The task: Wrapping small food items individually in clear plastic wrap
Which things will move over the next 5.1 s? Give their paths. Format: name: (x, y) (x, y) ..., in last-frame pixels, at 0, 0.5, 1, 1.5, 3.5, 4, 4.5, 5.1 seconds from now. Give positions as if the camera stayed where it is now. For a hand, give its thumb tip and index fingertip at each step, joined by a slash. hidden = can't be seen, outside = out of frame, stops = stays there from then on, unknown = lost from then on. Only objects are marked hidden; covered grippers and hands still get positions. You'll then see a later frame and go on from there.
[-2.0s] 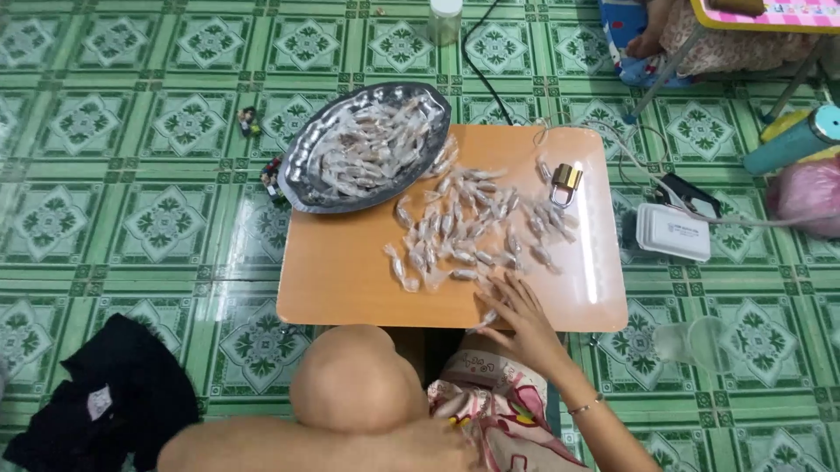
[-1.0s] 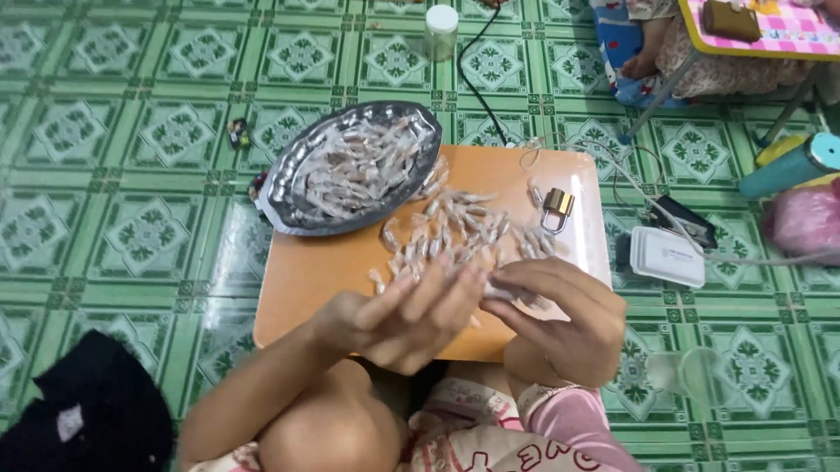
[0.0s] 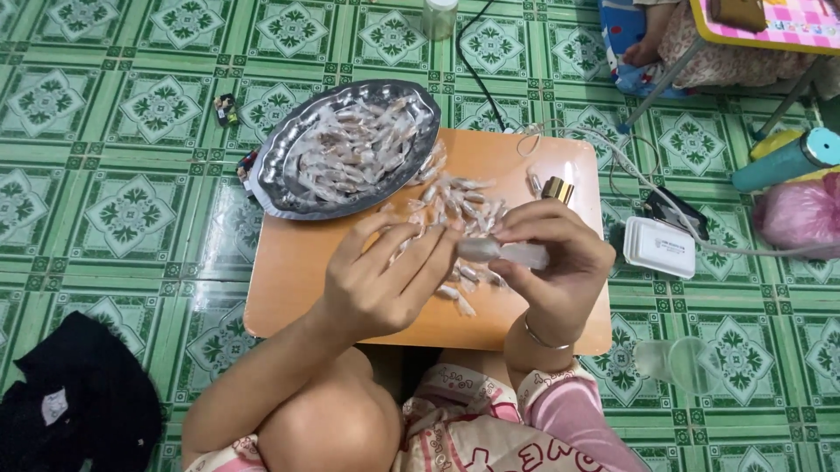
small candy in clear wrapper: (483, 248) (488, 269) (483, 233) (434, 240) (460, 230) (470, 240) (471, 244) (466, 239)
left hand: (453, 241)/(457, 232) (462, 272)/(469, 264) (449, 262)/(474, 271) (445, 257)/(465, 259) (444, 260)/(456, 227) (449, 277)/(463, 244) (457, 283)/(468, 249) (454, 275)/(457, 229)
right hand: (488, 257)/(506, 239) (511, 265)/(515, 258) (504, 224)/(495, 224) (461, 234)/(461, 226) (653, 459)/outside outside outside (460, 290)/(499, 227)

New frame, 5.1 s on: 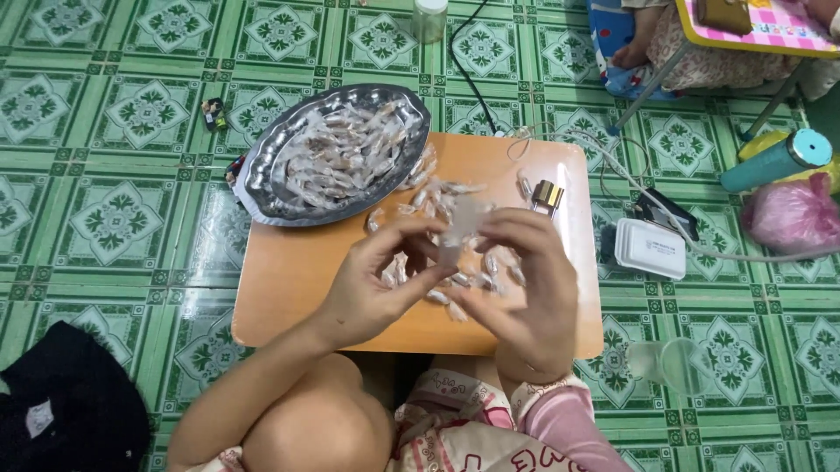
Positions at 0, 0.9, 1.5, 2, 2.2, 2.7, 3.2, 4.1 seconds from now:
small candy in clear wrapper: (454, 239) (474, 297) (473, 220) (428, 239) (434, 243) (432, 249) (456, 254) (449, 269)
left hand: (443, 275)/(445, 229) (453, 310)/(417, 265) (433, 257)/(405, 225) (399, 255)/(415, 242) (409, 250)/(422, 235) (432, 250)/(423, 255) (435, 282)/(431, 282) (442, 280)/(430, 276)
right hand: (449, 290)/(487, 226) (471, 321)/(459, 296) (483, 236)/(458, 218) (460, 259)/(431, 238) (452, 262)/(435, 239) (450, 254)/(440, 246) (472, 269)/(503, 201) (464, 271)/(465, 257)

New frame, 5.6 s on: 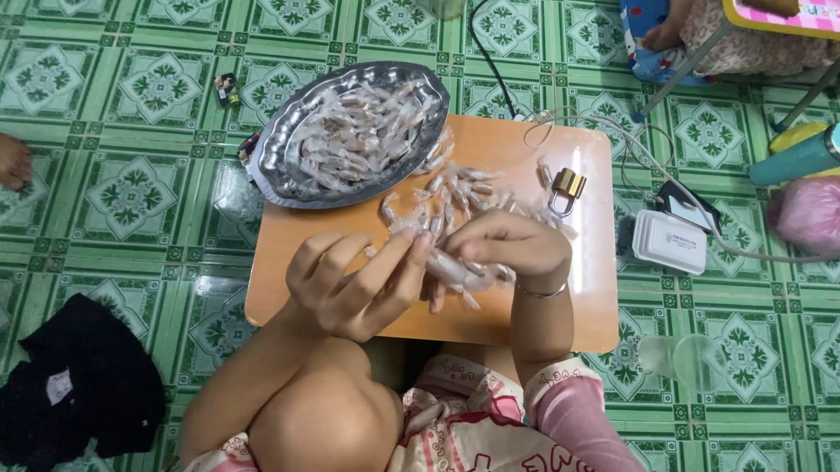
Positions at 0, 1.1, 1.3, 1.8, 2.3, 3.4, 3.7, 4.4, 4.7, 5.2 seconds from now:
small candy in clear wrapper: (448, 267) (418, 189) (433, 194) (454, 239) (443, 206) (494, 329) (450, 406) (472, 182) (459, 180) (462, 160)
left hand: (421, 249)/(429, 244) (386, 184)/(392, 190) (417, 220)/(417, 215) (424, 251)/(433, 254) (428, 229)/(426, 230) (456, 307)/(473, 316) (447, 392)/(450, 398) (415, 285)/(415, 290) stops
right hand: (460, 254)/(439, 286) (440, 193)/(437, 188) (450, 182)/(444, 175) (480, 218)/(464, 205) (493, 205)/(472, 173) (500, 277)/(514, 317) (476, 362)/(485, 373) (477, 192)/(477, 160) (463, 189)/(466, 177) (477, 177)/(474, 156)

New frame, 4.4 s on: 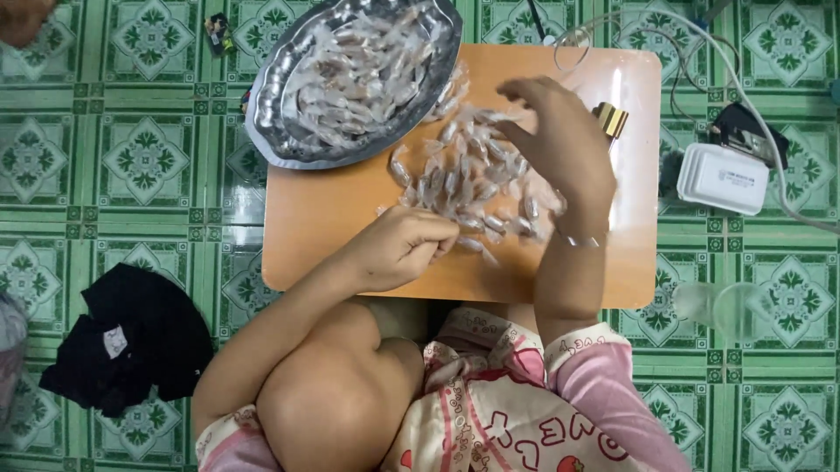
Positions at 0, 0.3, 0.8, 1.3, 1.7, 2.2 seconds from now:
small candy in clear wrapper: (496, 118) (485, 113) (489, 88) (491, 77) hidden hidden
small candy in clear wrapper: hidden hidden hidden hidden (495, 96) (485, 199)
left hand: (428, 246)/(428, 252) (430, 244)/(432, 254) (430, 245)/(434, 252) (431, 242)/(437, 251) (427, 221)/(446, 250) (442, 180)/(459, 177)
right hand: (502, 131)/(502, 90) (490, 124)/(493, 110) (507, 107)/(504, 82) (497, 92)/(500, 75) (497, 115)/(491, 99) (489, 218)/(482, 183)

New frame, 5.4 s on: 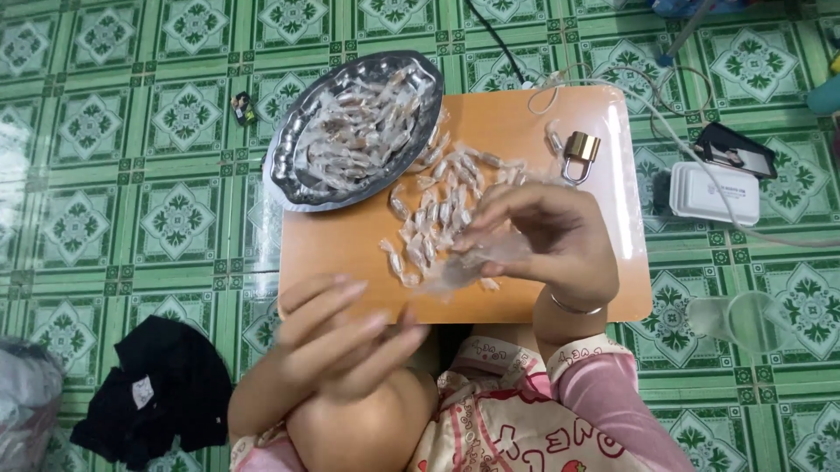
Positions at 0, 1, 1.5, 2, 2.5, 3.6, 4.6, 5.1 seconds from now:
small candy in clear wrapper: (467, 266) (450, 241) (446, 263) (447, 253) (449, 257) (397, 286) (405, 287) (405, 287)
left hand: (412, 319)/(420, 339) (400, 229)/(416, 215) (431, 276)/(436, 279) (418, 270)/(424, 280) (421, 266)/(412, 270) (361, 300)/(364, 292) (366, 303)/(373, 297) (374, 300)/(371, 298)
right hand: (483, 272)/(481, 225) (465, 257)/(448, 230) (472, 277)/(459, 265) (448, 266)/(455, 232) (478, 254)/(462, 235) (486, 332)/(490, 303) (497, 351)/(508, 332) (487, 363)/(499, 352)

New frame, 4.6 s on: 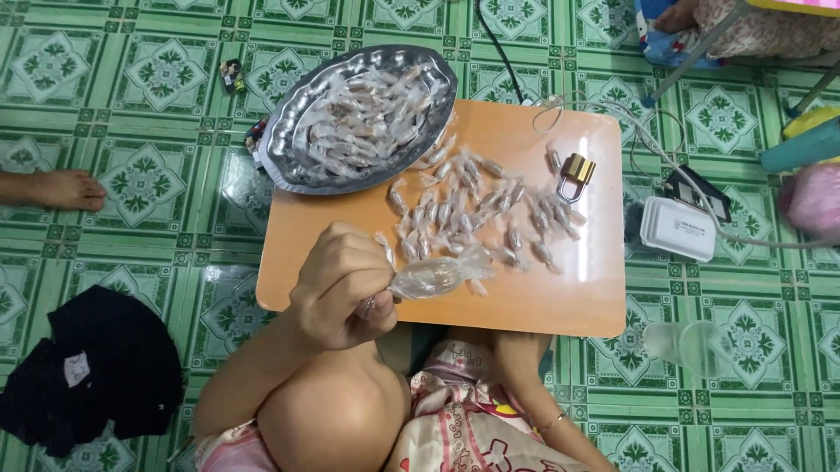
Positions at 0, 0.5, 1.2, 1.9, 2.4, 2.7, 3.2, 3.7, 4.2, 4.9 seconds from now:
small candy in clear wrapper: (430, 277) (427, 277) (472, 272) (459, 297) (492, 375) (478, 240) (449, 239) (443, 243) (434, 230) (453, 241)
left hand: (393, 288)/(395, 283) (395, 286)/(390, 284) (452, 303)/(434, 286) (415, 287)/(430, 303) (473, 345)/(478, 354) (448, 298)/(480, 256) (408, 247)/(433, 233) (397, 260)/(409, 239) (397, 253)/(389, 239) (434, 262)/(426, 239)
right hand: (470, 356)/(481, 339) (461, 366)/(472, 357) (500, 279)/(460, 249) (512, 314)/(499, 309) (511, 376)/(505, 391) (481, 275)/(466, 271) (479, 232)/(449, 185) (477, 252)/(462, 255) (473, 221)/(462, 207) (447, 260)/(459, 225)

